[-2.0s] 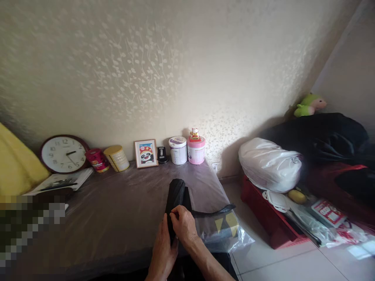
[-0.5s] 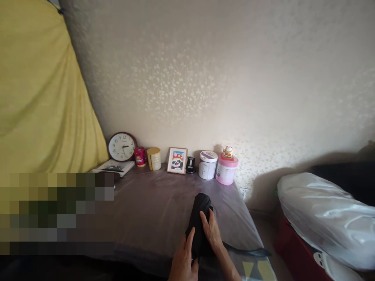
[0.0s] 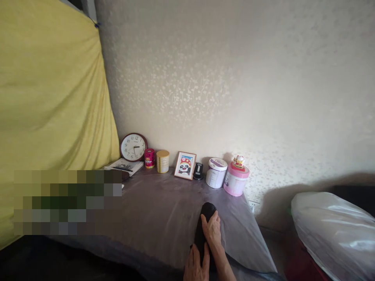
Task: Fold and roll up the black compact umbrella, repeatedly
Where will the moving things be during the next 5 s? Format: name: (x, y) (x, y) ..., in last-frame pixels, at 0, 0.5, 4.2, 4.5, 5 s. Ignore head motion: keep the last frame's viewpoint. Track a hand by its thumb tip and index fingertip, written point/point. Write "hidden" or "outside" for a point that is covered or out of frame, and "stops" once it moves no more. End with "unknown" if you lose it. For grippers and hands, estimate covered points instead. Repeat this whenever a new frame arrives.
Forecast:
black compact umbrella: (204, 232) (202, 232) (208, 240) stops
left hand: (196, 264)/(205, 244) (196, 262)/(201, 244) outside/(202, 265) outside/(191, 252) outside/(192, 251)
right hand: (205, 215)/(216, 212) (203, 216)/(213, 210) (217, 221)/(210, 219) (215, 223)/(212, 219) (213, 223)/(209, 222)

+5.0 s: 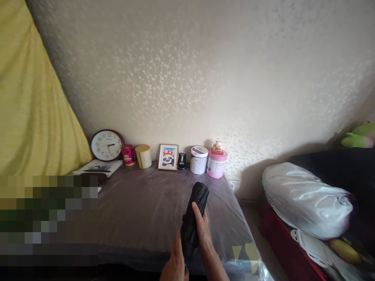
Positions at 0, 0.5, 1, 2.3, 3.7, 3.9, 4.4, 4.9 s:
left hand: (183, 270)/(179, 233) (184, 269)/(180, 229) (186, 267)/(180, 229) (190, 250)/(180, 223) (178, 248)/(184, 221) (177, 248)/(185, 222) (176, 249)/(185, 226) (175, 255)/(175, 226)
right hand: (195, 204)/(193, 204) (193, 205)/(193, 204) (192, 205)/(192, 205) (192, 207)/(189, 209) (193, 223)/(192, 222) (193, 225)/(193, 226) (184, 217)/(184, 219) (188, 206)/(187, 208)

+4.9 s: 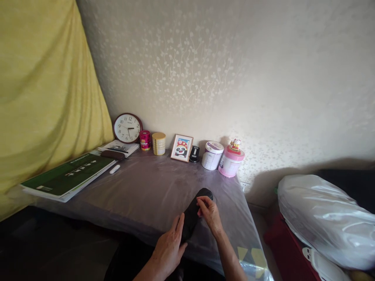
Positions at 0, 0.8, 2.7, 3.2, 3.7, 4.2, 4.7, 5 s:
black compact umbrella: (194, 214) (193, 214) (203, 213) (199, 210) (193, 209) (196, 212) (203, 217) (206, 220)
left hand: (181, 242)/(183, 215) (171, 246)/(184, 217) (172, 232)/(175, 207) (176, 239)/(174, 234) (183, 236)/(179, 233) (181, 240)/(183, 216) (181, 242)/(186, 219) (181, 250)/(189, 216)
right hand: (198, 200)/(196, 201) (200, 211)/(196, 208) unknown

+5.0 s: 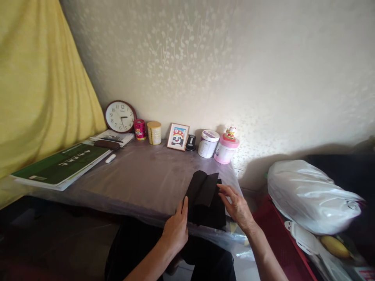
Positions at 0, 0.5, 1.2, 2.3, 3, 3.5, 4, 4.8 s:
left hand: (180, 226)/(187, 198) (179, 232)/(188, 201) (186, 227)/(190, 209) (185, 218)/(197, 201) (185, 232)/(196, 201) (186, 234)/(196, 202) (187, 229)/(192, 205) (196, 220)/(199, 208)
right hand: (222, 194)/(217, 186) (209, 181)/(204, 179) (191, 182)/(189, 184) (197, 182)/(192, 184) (230, 192)/(227, 194) (216, 189)/(214, 189) (198, 183)/(199, 179) (192, 187)/(188, 190)

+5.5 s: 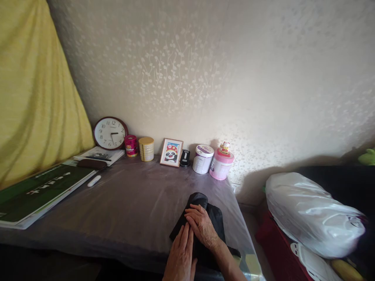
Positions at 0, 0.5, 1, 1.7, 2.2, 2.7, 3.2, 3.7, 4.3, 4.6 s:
left hand: (188, 258)/(193, 228) (188, 258)/(192, 229) (189, 257)/(192, 229) (181, 267)/(189, 228) (181, 271)/(187, 230) (180, 263)/(183, 236) (186, 260)/(192, 228) (181, 264)/(189, 229) stops
right hand: (189, 217)/(183, 216) (194, 195)/(189, 196) (228, 216)/(226, 216) (216, 215)/(214, 216) unknown

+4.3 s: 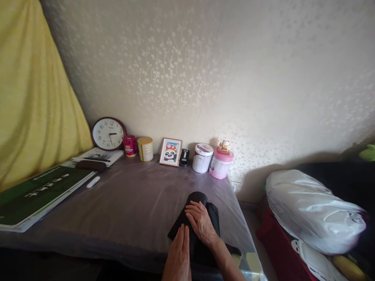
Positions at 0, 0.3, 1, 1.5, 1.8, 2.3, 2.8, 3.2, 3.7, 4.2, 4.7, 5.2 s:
left hand: (181, 265)/(187, 229) (183, 264)/(188, 228) (180, 266)/(185, 228) (181, 267)/(185, 228) (180, 264)/(181, 226) (179, 262)/(180, 224) (181, 262)/(181, 224) (180, 265)/(181, 226) (181, 271)/(183, 229) (179, 257)/(179, 235) (180, 263)/(187, 228) (176, 265)/(184, 227)
right hand: (190, 212)/(184, 210) (201, 197)/(198, 192) (219, 211)/(216, 213) (208, 204)/(207, 202) (221, 213)/(218, 210) (206, 216)/(202, 210) (225, 222)/(222, 221) (214, 210)/(212, 214) (195, 199)/(195, 197) (187, 204)/(184, 204) (187, 216)/(182, 214) (196, 193)/(192, 190)

